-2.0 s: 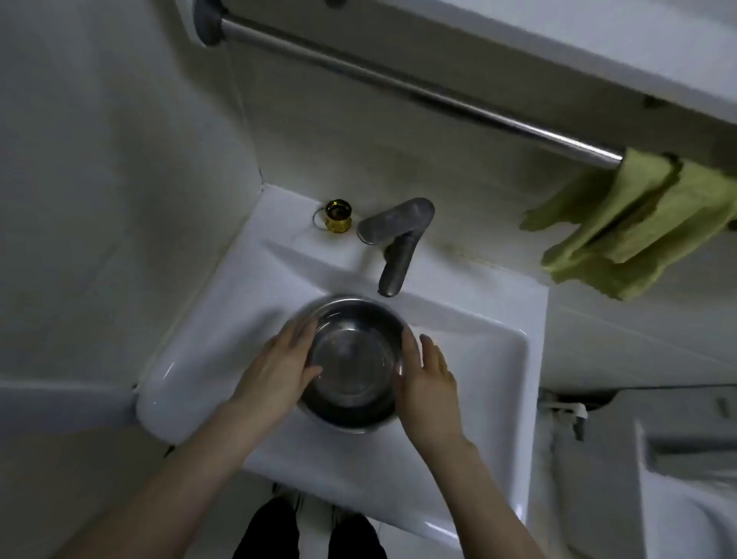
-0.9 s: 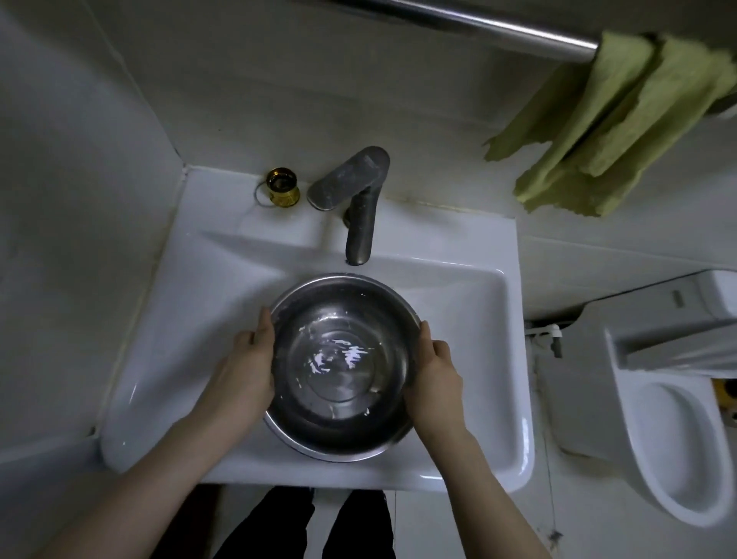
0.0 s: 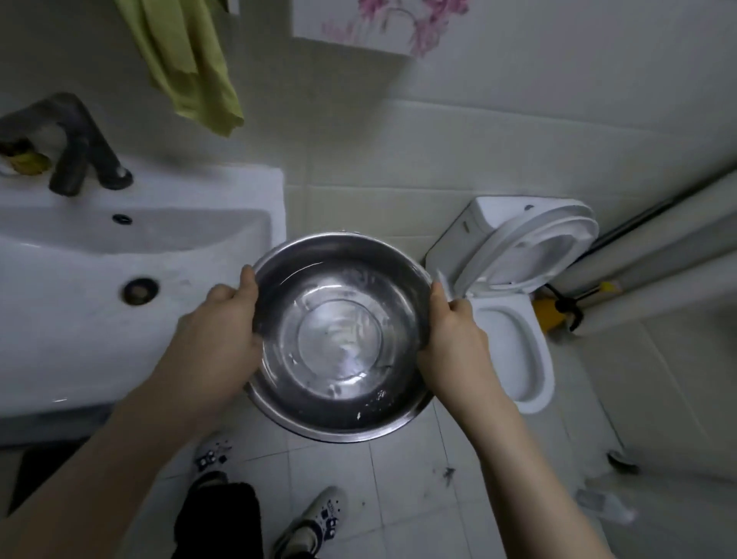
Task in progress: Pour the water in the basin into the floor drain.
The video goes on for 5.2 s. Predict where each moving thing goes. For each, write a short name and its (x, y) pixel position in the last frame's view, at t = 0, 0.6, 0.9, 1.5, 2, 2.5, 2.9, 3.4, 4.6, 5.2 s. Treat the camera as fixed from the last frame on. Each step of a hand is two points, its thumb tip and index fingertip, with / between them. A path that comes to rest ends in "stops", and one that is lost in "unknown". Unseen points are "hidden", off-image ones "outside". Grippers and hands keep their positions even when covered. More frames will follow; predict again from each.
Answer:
stainless steel basin: (341, 337) (445, 303) (432, 288) (389, 321) (381, 322) (385, 319) stops
left hand: (251, 329)/(251, 257) (381, 300)/(378, 248) (389, 290)/(377, 250) (360, 325)/(350, 303) (360, 331)/(348, 318) (360, 330)/(353, 323) stops
right hand: (425, 330)/(436, 268) (495, 300)/(504, 265) (472, 290)/(467, 256) (417, 317)/(412, 289) (404, 305)/(396, 289) (405, 304)/(398, 287) (403, 300)/(396, 287) stops

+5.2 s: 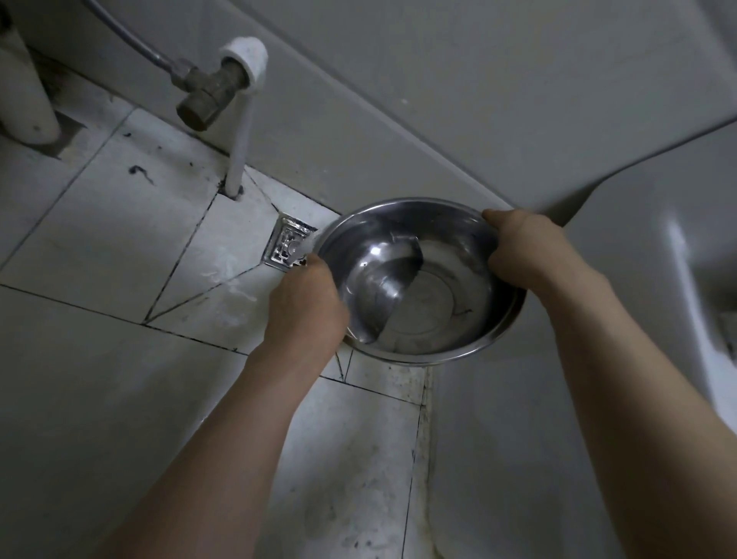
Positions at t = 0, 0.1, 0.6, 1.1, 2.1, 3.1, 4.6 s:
stainless steel basin: (416, 281) (417, 282) (424, 275) (428, 265) (431, 262) (415, 247) (405, 254)
left hand: (333, 285)/(319, 267) (336, 287)/(322, 268) (333, 284)/(323, 255) (334, 278)/(336, 257) (338, 282)/(343, 265) (343, 300)/(354, 286) (332, 275)/(322, 253)
right hand: (496, 251)/(484, 222) (496, 250)/(484, 221) (500, 240)/(492, 209) (503, 226)/(496, 207) (500, 208)/(491, 193) (475, 175)/(470, 155) (487, 220)/(489, 206)

